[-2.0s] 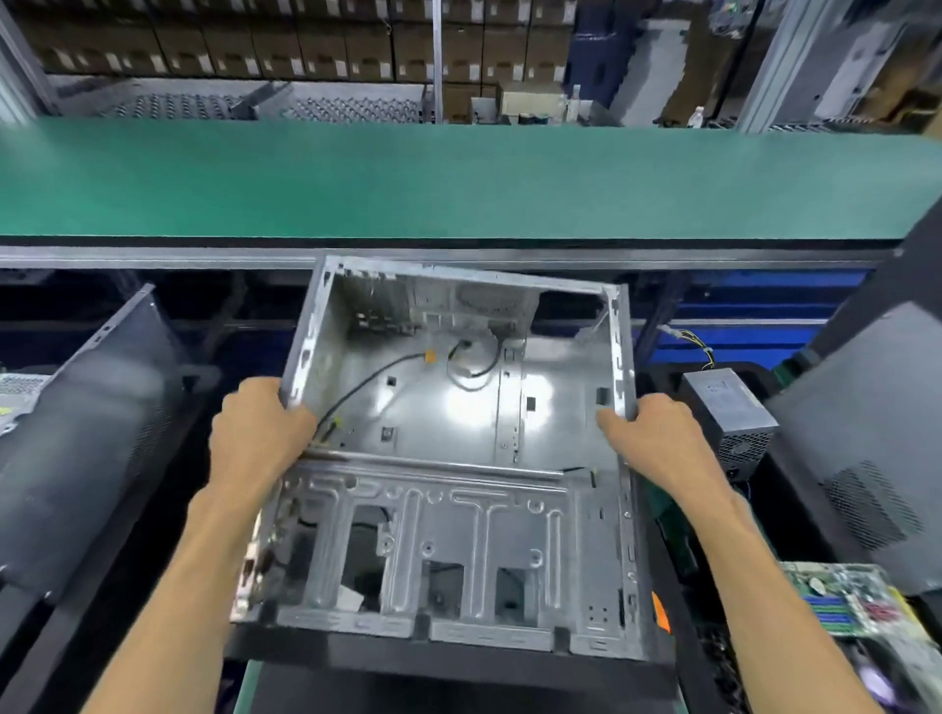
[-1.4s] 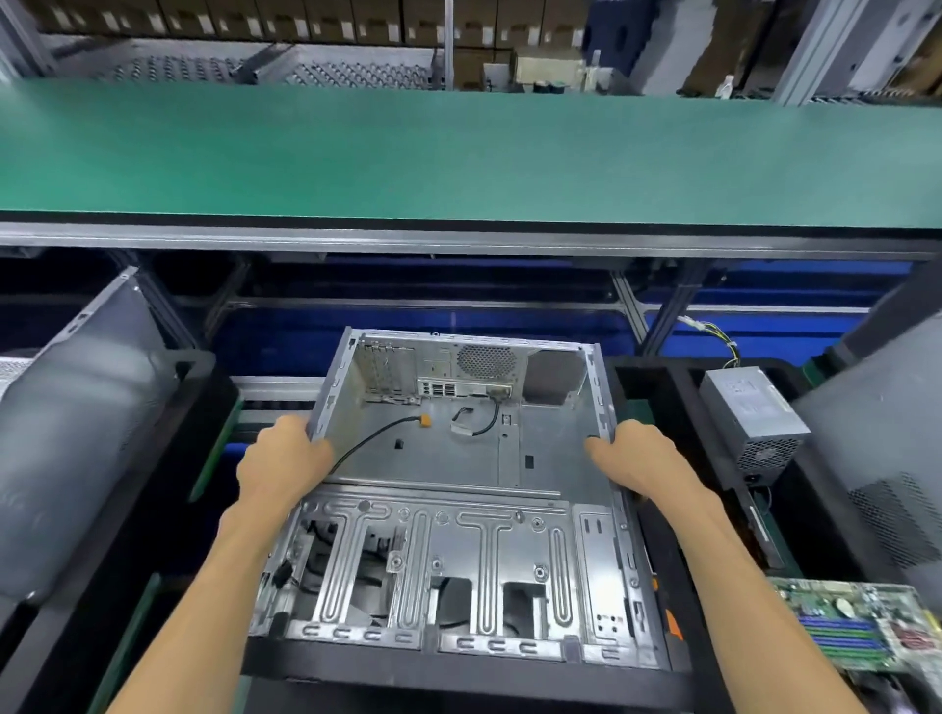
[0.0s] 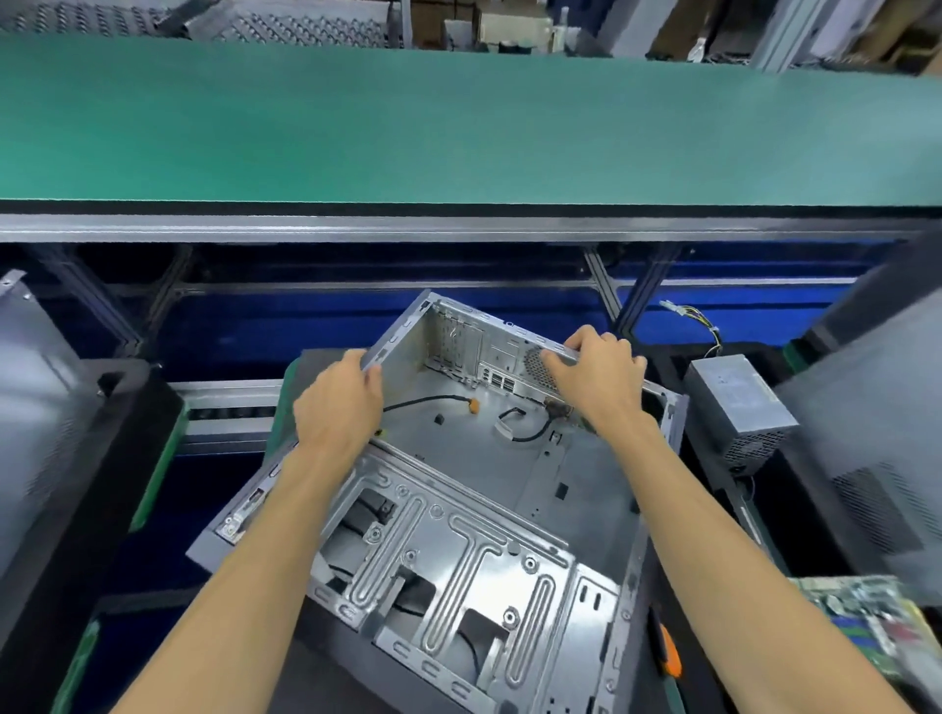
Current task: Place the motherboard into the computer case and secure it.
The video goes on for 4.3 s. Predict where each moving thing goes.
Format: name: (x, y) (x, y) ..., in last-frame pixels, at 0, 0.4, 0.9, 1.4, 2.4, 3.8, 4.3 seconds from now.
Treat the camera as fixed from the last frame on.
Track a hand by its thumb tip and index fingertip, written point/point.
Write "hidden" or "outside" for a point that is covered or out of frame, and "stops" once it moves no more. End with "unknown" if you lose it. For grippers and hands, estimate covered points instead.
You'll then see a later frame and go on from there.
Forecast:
open metal computer case: (464, 508) (468, 512) (483, 527) (493, 518) (470, 485) (455, 498) (470, 489)
left hand: (371, 361)/(362, 354) (350, 408)/(311, 377) (346, 512)/(202, 513) (332, 569)/(255, 598) (326, 387)/(304, 378) (271, 476)/(208, 500) (265, 498)/(231, 560)
right hand: (546, 350)/(572, 348) (525, 355)/(545, 331) (509, 390)/(528, 340) (517, 373)/(555, 340) (640, 444)/(640, 454) (464, 347)/(479, 305) (470, 322)/(493, 314)

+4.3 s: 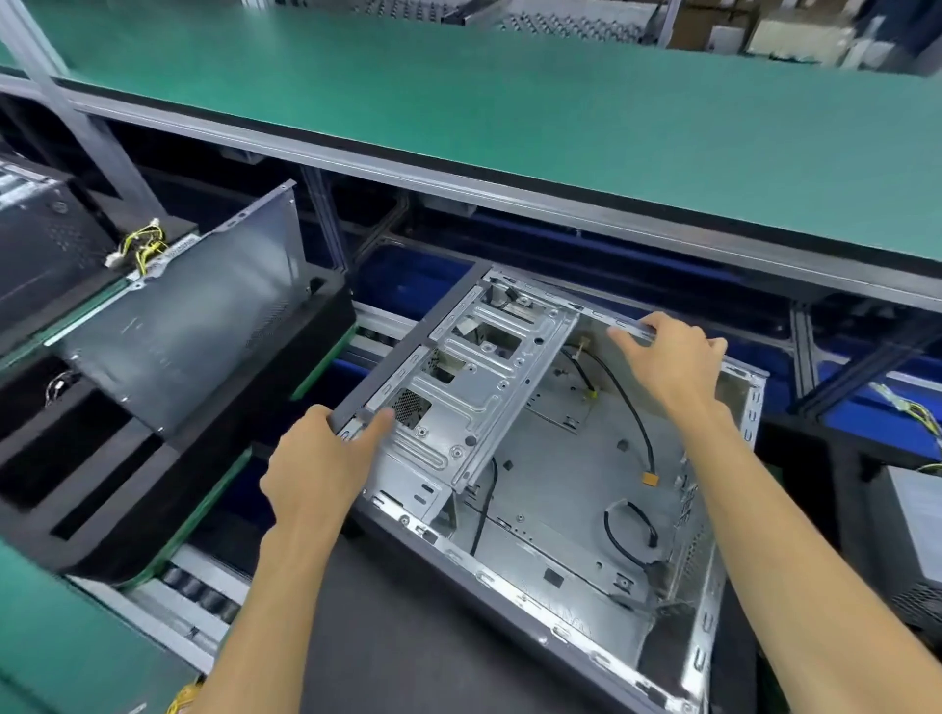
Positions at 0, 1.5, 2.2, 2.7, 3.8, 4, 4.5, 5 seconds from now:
open metal computer case: (552, 478) (549, 484) (532, 469) (518, 467) stops
black cables with colored connectors: (618, 395) (618, 395) (618, 395) (618, 395) (616, 430) (733, 421) (740, 427) (691, 417)
left hand: (382, 401)/(344, 437) (467, 344)/(415, 298) (400, 394)/(427, 357) (398, 384)/(427, 340) (603, 363)/(622, 400) (601, 430)/(600, 454) (636, 493)/(632, 460) (611, 457)/(593, 466)
right hand: (613, 323)/(642, 324) (716, 430)/(735, 444) (696, 448)/(713, 419) (685, 461)/(707, 437) (624, 456)/(594, 460) (715, 421)/(723, 447) (730, 427)/(733, 451) (685, 417)/(656, 443)

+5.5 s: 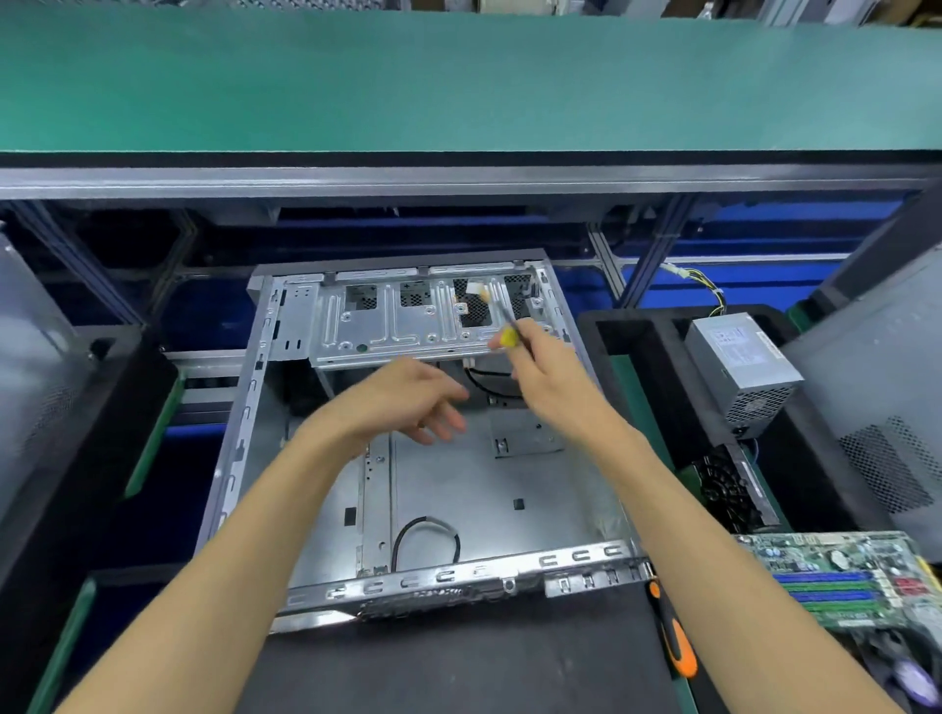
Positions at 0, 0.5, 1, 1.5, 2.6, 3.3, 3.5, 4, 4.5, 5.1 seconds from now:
black cables with colored connectors: (515, 339) (538, 326) (556, 323) (541, 324) (531, 327) (511, 315) (487, 328) (504, 315) (498, 315) (485, 332)
left hand: (464, 390)/(471, 404) (427, 444)/(409, 457) (431, 444)/(427, 430) (509, 491)/(494, 517) (443, 401)/(432, 400) (464, 383)/(455, 420) (475, 302)/(482, 340) (380, 386)/(367, 391) (324, 387)/(342, 393) (462, 294)/(485, 252)
right hand: (506, 338)/(497, 350) (525, 312)/(530, 354) (543, 307)/(522, 341) (526, 314)/(513, 349) (521, 318)/(509, 354) (502, 309)/(486, 333) (483, 336)/(463, 354) (491, 310)/(477, 323) (487, 307)/(469, 323) (472, 338)/(457, 360)

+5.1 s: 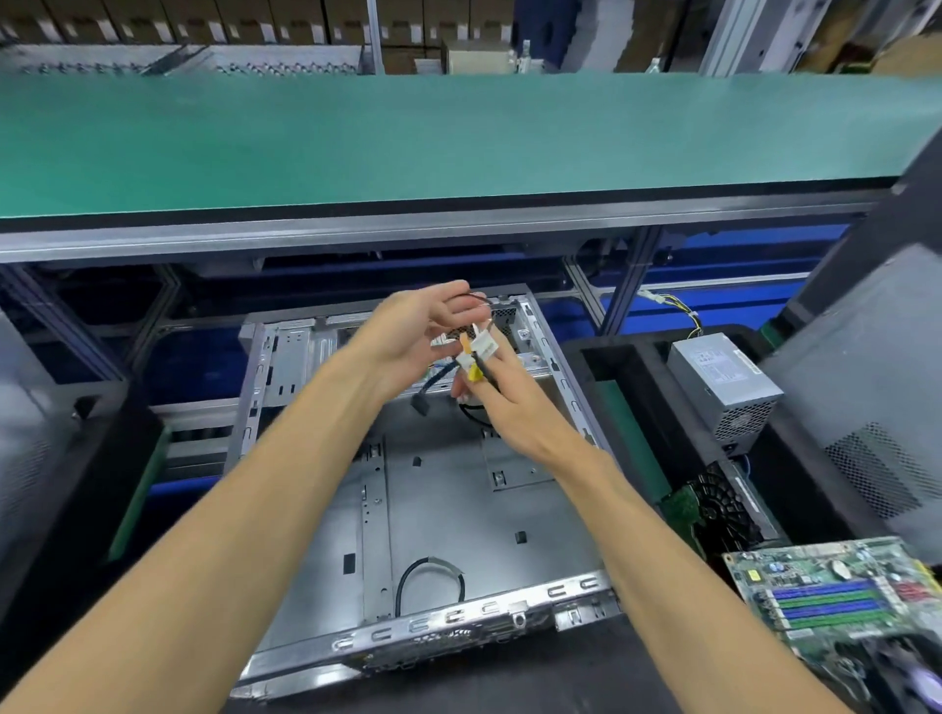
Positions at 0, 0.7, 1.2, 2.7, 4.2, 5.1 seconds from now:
black cables with colored connectors: (477, 365) (488, 399) (478, 375) (467, 368) (472, 362) (483, 364)
left hand: (452, 330)/(471, 289) (570, 342)/(526, 378) (501, 378)/(512, 389) (471, 368)/(478, 366) (421, 301)/(458, 344) (467, 403)/(469, 426)
right hand: (463, 371)/(450, 394) (465, 391)/(451, 373) (477, 393)/(456, 386) (487, 358)/(474, 339) (485, 366)/(481, 367) (488, 362)/(481, 368)

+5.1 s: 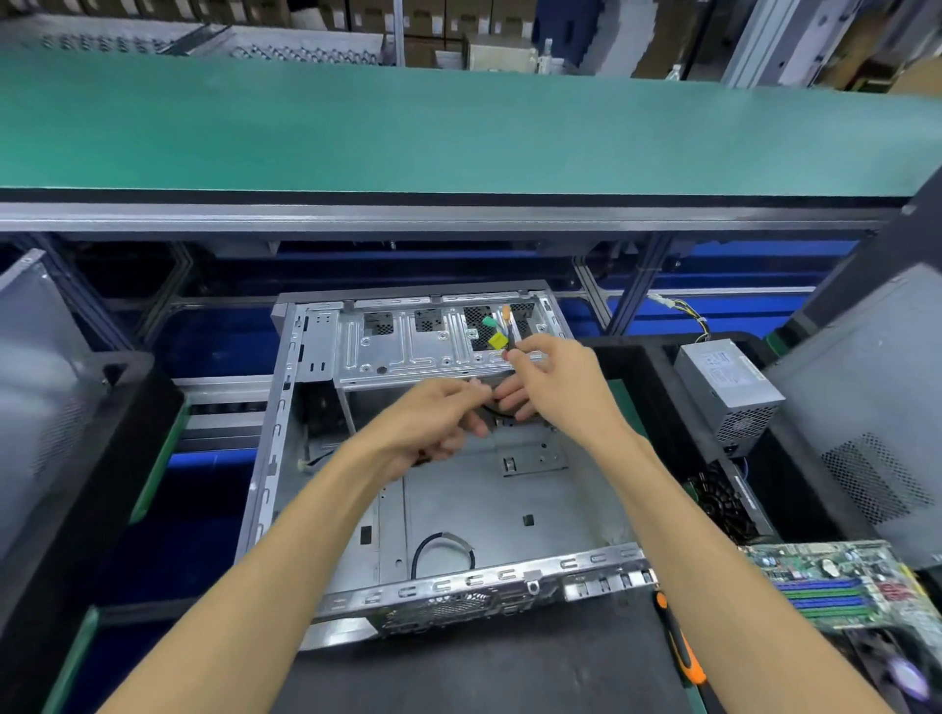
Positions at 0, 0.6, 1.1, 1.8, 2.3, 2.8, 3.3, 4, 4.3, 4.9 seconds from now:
black cables with colored connectors: (506, 353) (485, 341) (484, 348) (481, 348) (487, 356) (503, 371) stops
green motherboard with fan: (854, 626) (854, 626) (854, 626) (854, 626) (854, 626) (854, 626) (854, 626) (854, 626) (854, 626) outside
left hand: (489, 388)/(490, 411) (448, 305)/(445, 303) (441, 320)/(445, 323) (419, 335)/(445, 321) (428, 341)/(450, 325) (419, 338)/(441, 309) (480, 307)/(495, 303) (860, 467)/(859, 455) (844, 563)/(771, 546) (887, 669)/(820, 693)
right hand: (510, 352)/(503, 357) (501, 339)/(515, 367) (511, 343)/(516, 343) (496, 333)/(489, 343) (489, 337)/(503, 360) (501, 311)/(489, 322) (558, 295)/(546, 304) outside outside outside

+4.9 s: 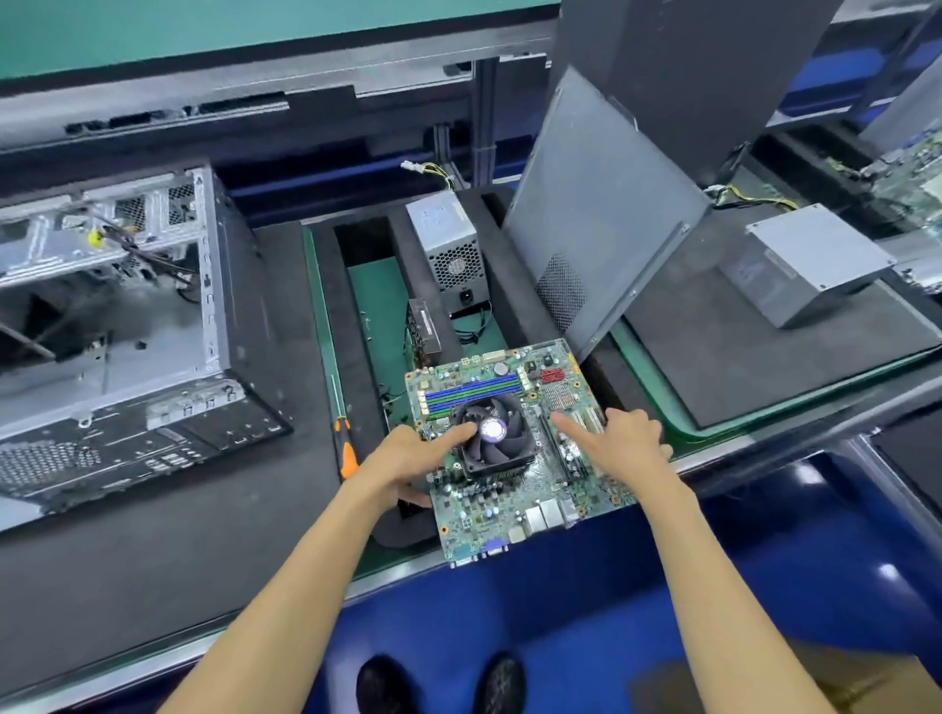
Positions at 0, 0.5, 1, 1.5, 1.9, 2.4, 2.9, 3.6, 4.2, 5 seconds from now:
green motherboard with fan: (512, 449) (515, 452) (508, 449) (356, 367) (49, 358) outside outside (56, 361) stops
left hand: (475, 425)/(422, 456) (481, 433)/(422, 452) (474, 408)/(406, 428) (277, 275)/(256, 367) outside outside outside/(6, 359) (28, 311)/(61, 351) (28, 322)/(55, 359) (56, 336)/(72, 364)
right hand: (554, 413)/(608, 422) (563, 398)/(600, 411) (582, 382)/(603, 412) (491, 256)/(534, 307) (206, 226)/(264, 268) (100, 278)/(190, 291) (121, 321)/(146, 350) (159, 331)/(201, 329) (168, 336)/(221, 328) (178, 332)/(232, 325)

